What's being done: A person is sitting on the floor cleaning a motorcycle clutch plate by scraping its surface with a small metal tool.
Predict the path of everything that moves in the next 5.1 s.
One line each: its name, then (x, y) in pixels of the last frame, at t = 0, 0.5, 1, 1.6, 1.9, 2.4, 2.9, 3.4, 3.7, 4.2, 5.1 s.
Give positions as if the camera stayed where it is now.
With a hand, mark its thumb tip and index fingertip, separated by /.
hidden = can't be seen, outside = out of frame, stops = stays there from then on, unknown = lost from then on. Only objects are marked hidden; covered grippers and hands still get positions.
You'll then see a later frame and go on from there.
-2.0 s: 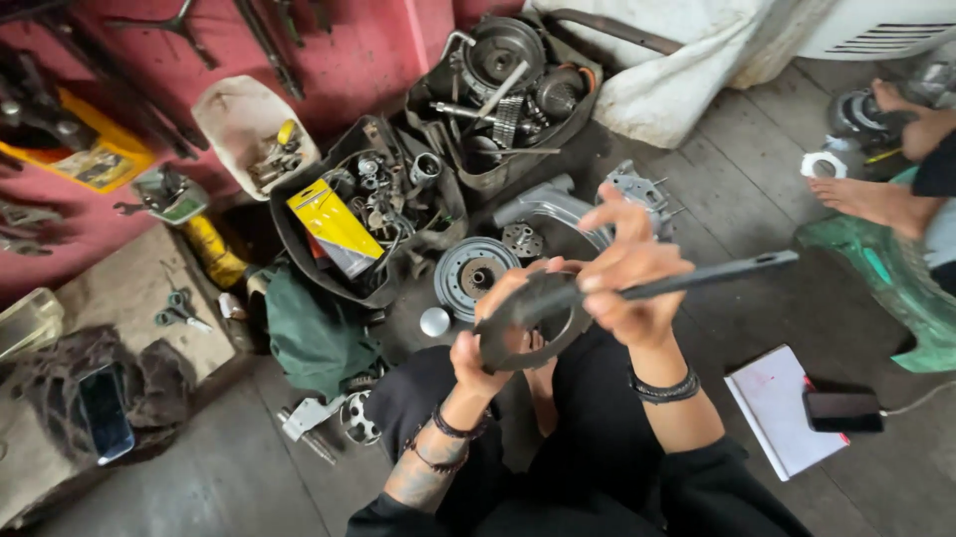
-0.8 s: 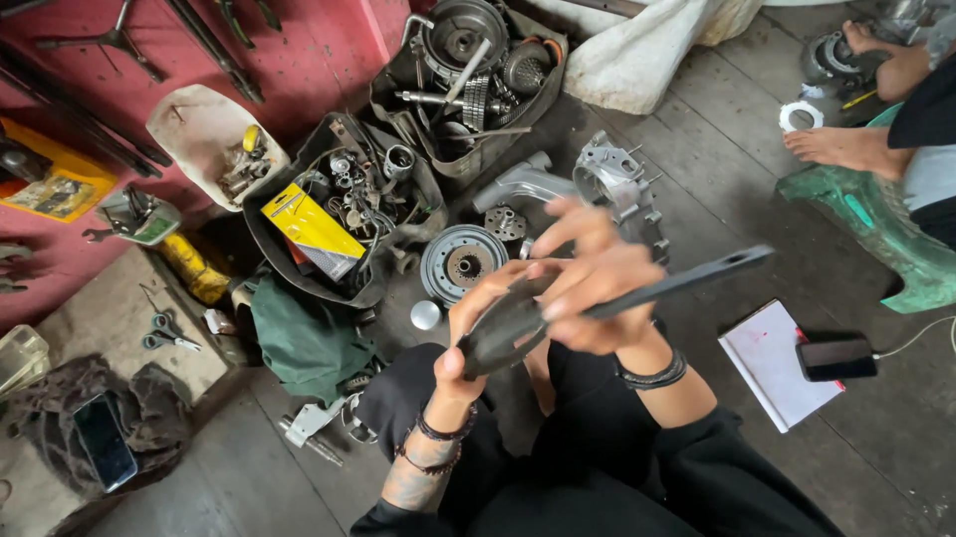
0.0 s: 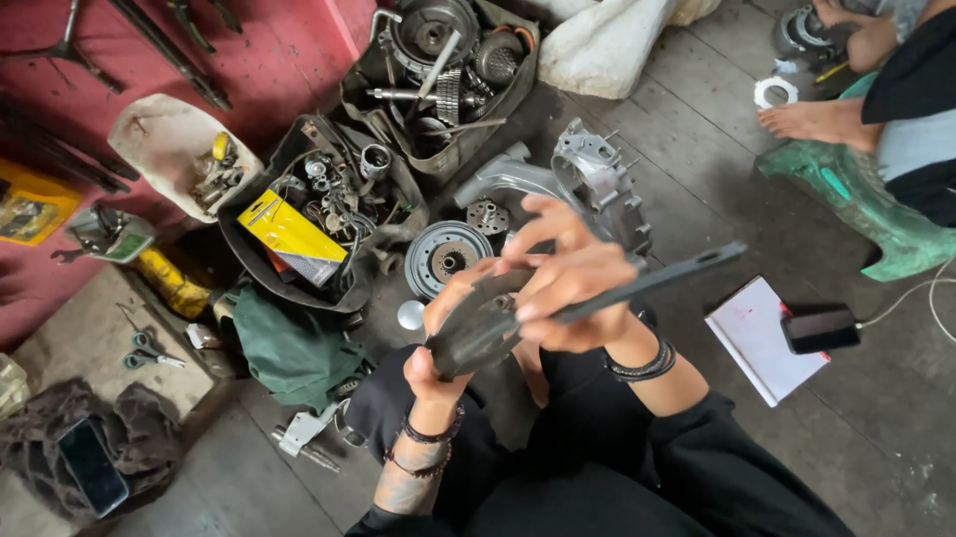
ring-shaped clutch plate: (481, 324) (456, 293) (456, 292) (454, 297) (489, 296) (503, 305) (493, 295) (485, 291) (478, 286) (484, 291) (466, 290)
dark gray wire brush: (600, 301) (572, 296) (543, 328) (527, 347) (540, 344) (575, 317) (553, 333) (540, 334) (534, 338) (535, 335) (529, 353)
left hand: (415, 367)/(504, 285) (382, 314)/(449, 232) (376, 318)/(432, 220) (379, 325)/(436, 230) (423, 333)/(486, 229) (445, 342)/(510, 239) (434, 337)/(493, 233) (426, 336)/(481, 229) (416, 321)/(473, 228) (414, 331)/(475, 234) (396, 335)/(454, 239)
right hand: (519, 329)/(522, 319) (548, 299)/(548, 262) (553, 325)/(531, 314) (539, 351)/(520, 350) (556, 355)/(539, 350) (590, 323)/(580, 310) (565, 338)/(557, 327) (549, 342)/(541, 328) (543, 346)/(536, 334) (544, 341)/(536, 329) (537, 358)/(528, 346)

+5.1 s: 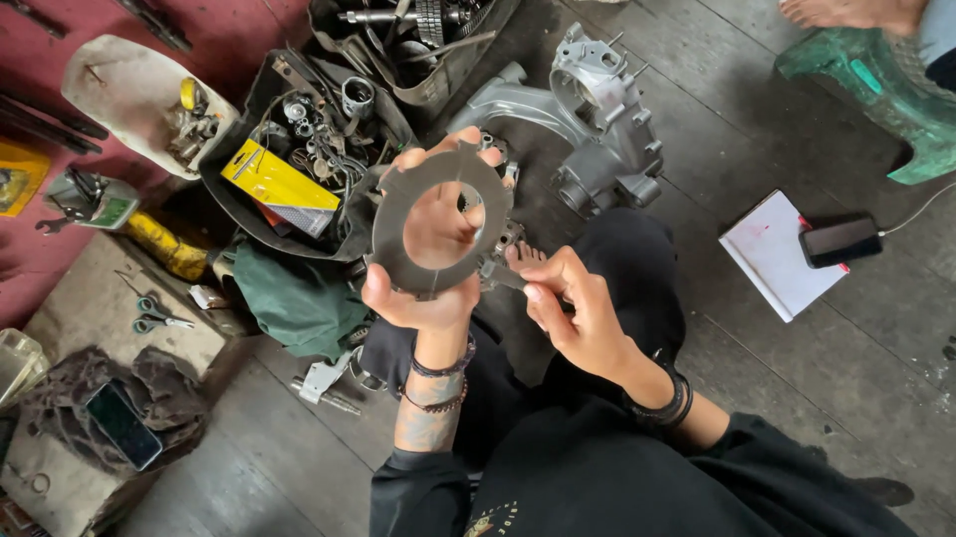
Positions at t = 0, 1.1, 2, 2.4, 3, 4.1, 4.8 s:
ring-shaped clutch plate: (442, 221) (449, 235) (436, 237) (434, 237) (429, 234) (448, 240) (453, 252)
dark gray wire brush: (524, 283) (537, 271) (530, 271) (527, 267) (527, 257) (524, 279) (520, 273)
left hand: (368, 277)/(422, 163) (387, 276)/(425, 168) (372, 282)/(401, 168) (371, 285)/(405, 170) (390, 292)/(421, 168) (417, 296)/(435, 186) (396, 309)/(425, 199)
right hand: (533, 288)/(524, 277) (538, 282)/(548, 269) (530, 284)/(538, 268) (527, 278)/(533, 259) (532, 271)/(529, 258) (521, 290)/(519, 268) (524, 281)/(524, 261)

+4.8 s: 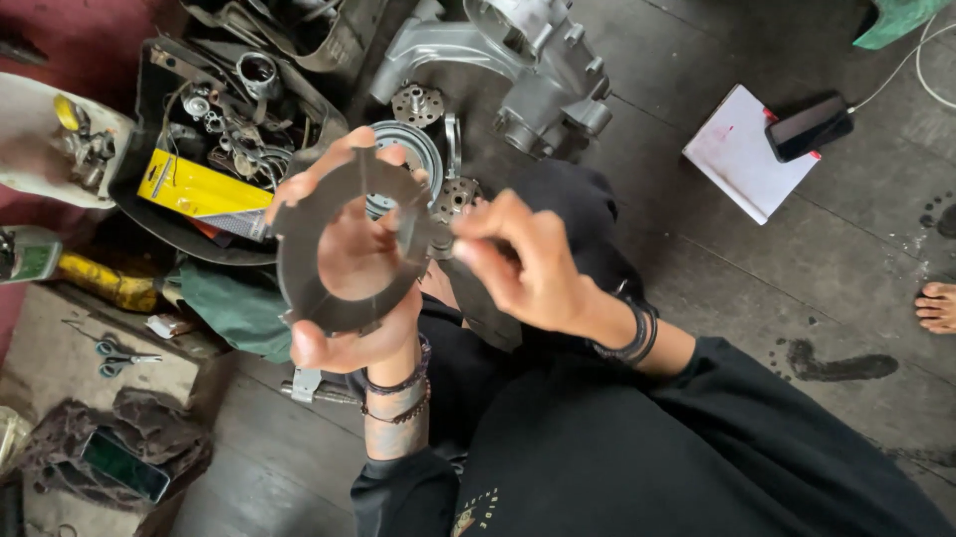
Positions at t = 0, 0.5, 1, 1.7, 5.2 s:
dark gray wire brush: (457, 239) (455, 251) (453, 270) (454, 254) (444, 306)
left hand: (298, 329)/(304, 189) (312, 326)/(309, 182) (296, 329)/(284, 182) (327, 345)/(304, 195) (295, 297)/(287, 160)
right hand: (464, 247)/(459, 224) (463, 255)/(453, 237) (461, 281)/(463, 263) (460, 265)/(468, 250) (446, 299)/(447, 281)

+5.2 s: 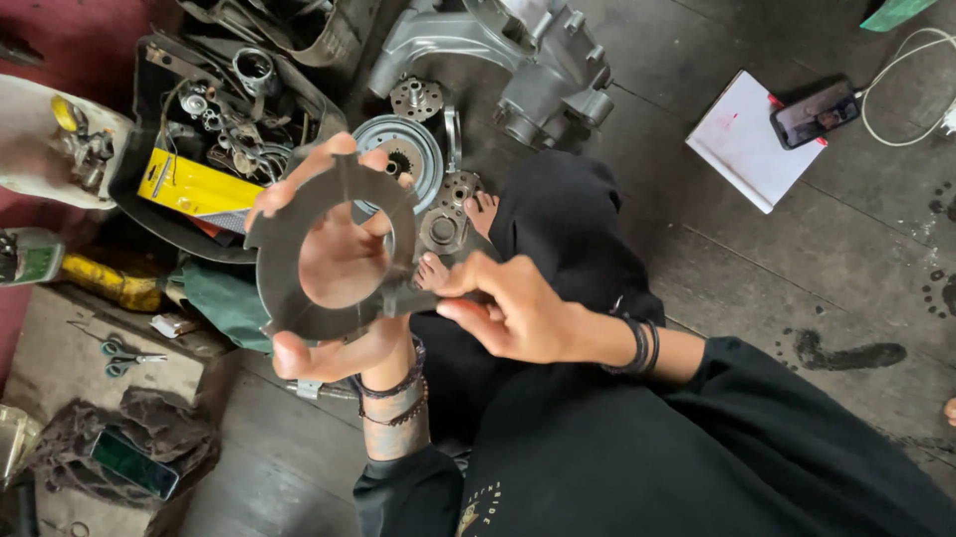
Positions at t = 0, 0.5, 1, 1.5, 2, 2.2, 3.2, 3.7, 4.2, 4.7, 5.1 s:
ring-shaped clutch plate: (336, 251) (346, 248) (356, 246) (357, 244) (359, 246) (354, 245) (387, 240) (381, 241) (389, 235) (391, 243) (384, 254)
dark gray wire brush: (444, 301) (452, 243) (459, 230) (454, 233) (456, 252) (455, 249) (480, 220) (467, 237) (478, 247) (483, 225) (473, 248)
right hand: (445, 294)/(446, 276) (457, 252)/(450, 230) (462, 243)/(468, 226) (460, 248)/(465, 233) (465, 263)/(470, 247) (465, 255)/(464, 241) (482, 229)/(484, 208) (473, 253)/(473, 236) (486, 253)/(488, 235) (490, 233)/(488, 215) (482, 257)/(485, 238)

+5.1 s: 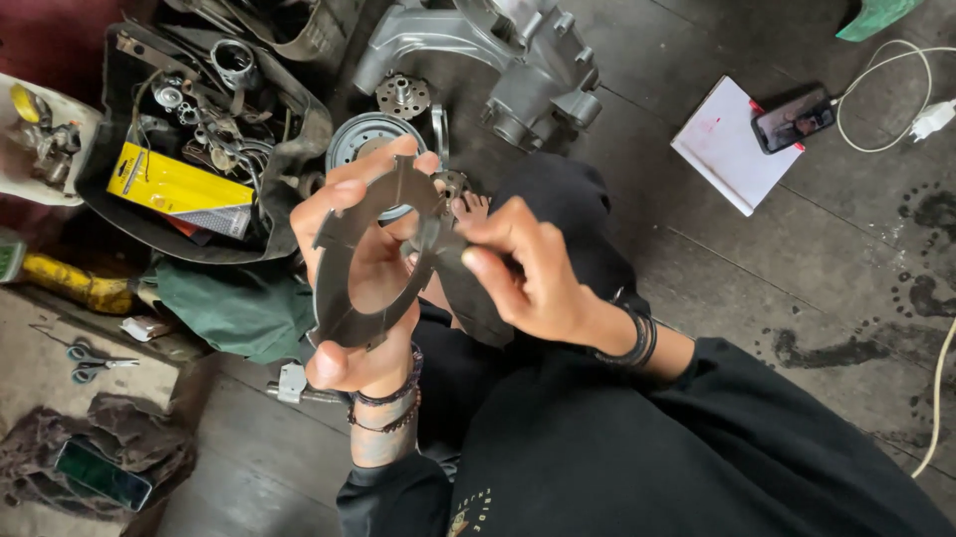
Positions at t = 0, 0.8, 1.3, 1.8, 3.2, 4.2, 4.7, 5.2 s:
ring-shaped clutch plate: (376, 255) (374, 257) (363, 245) (368, 237) (396, 212) (389, 197) (380, 124) (383, 78)
dark gray wire brush: (465, 248) (465, 255) (454, 244) (476, 217) (483, 143) (488, 213) (468, 138) (454, 131)
left hand: (325, 337)/(355, 187) (322, 345)/(344, 185) (314, 329)/(328, 174) (327, 322)/(364, 160) (376, 307)/(396, 113) (336, 239)/(397, 100) (350, 181)/(357, 27) (367, 116)/(364, 4)
right hand: (473, 257)/(477, 237) (473, 262)/(475, 243) (463, 257)/(457, 237) (483, 221)/(480, 204) (489, 163)/(486, 136) (480, 192)/(471, 124) (462, 101)/(439, 33) (450, 82)/(433, 18)

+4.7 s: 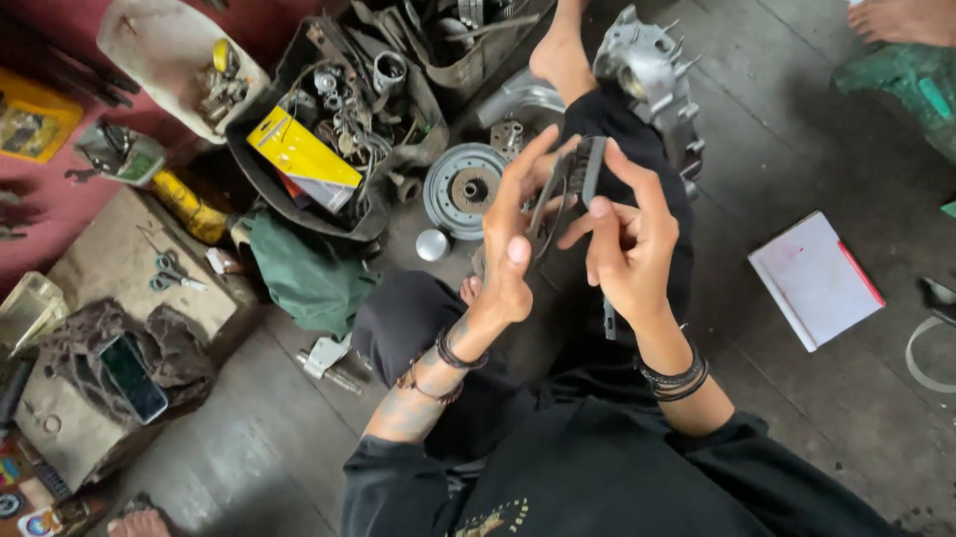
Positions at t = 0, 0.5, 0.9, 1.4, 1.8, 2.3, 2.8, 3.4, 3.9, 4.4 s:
ring-shaped clutch plate: (548, 206) (552, 168) (564, 152) (527, 189) (541, 184) (526, 200) (547, 194) (540, 195) (526, 194) (546, 199)
dark gray wire brush: (600, 231) (584, 220) (599, 187) (563, 235) (574, 214) (555, 234) (579, 218) (581, 224) (559, 253) (585, 214)
left hand: (517, 244)/(550, 128) (537, 196)/(550, 109) (545, 203)/(552, 103) (508, 218)/(541, 154) (532, 220)/(550, 157) (514, 222)/(543, 160) (534, 228)/(559, 162) (535, 230)/(549, 159) (525, 227)/(541, 152) (542, 234)/(552, 160)
right hand: (605, 202)/(607, 147) (594, 182)/(598, 131) (606, 159)/(616, 103) (569, 207)/(568, 156) (579, 201)/(581, 151) (564, 218)/(569, 168) (580, 214)/(590, 159) (582, 217)/(583, 170) (569, 232)/(565, 186) (588, 208)/(586, 161)

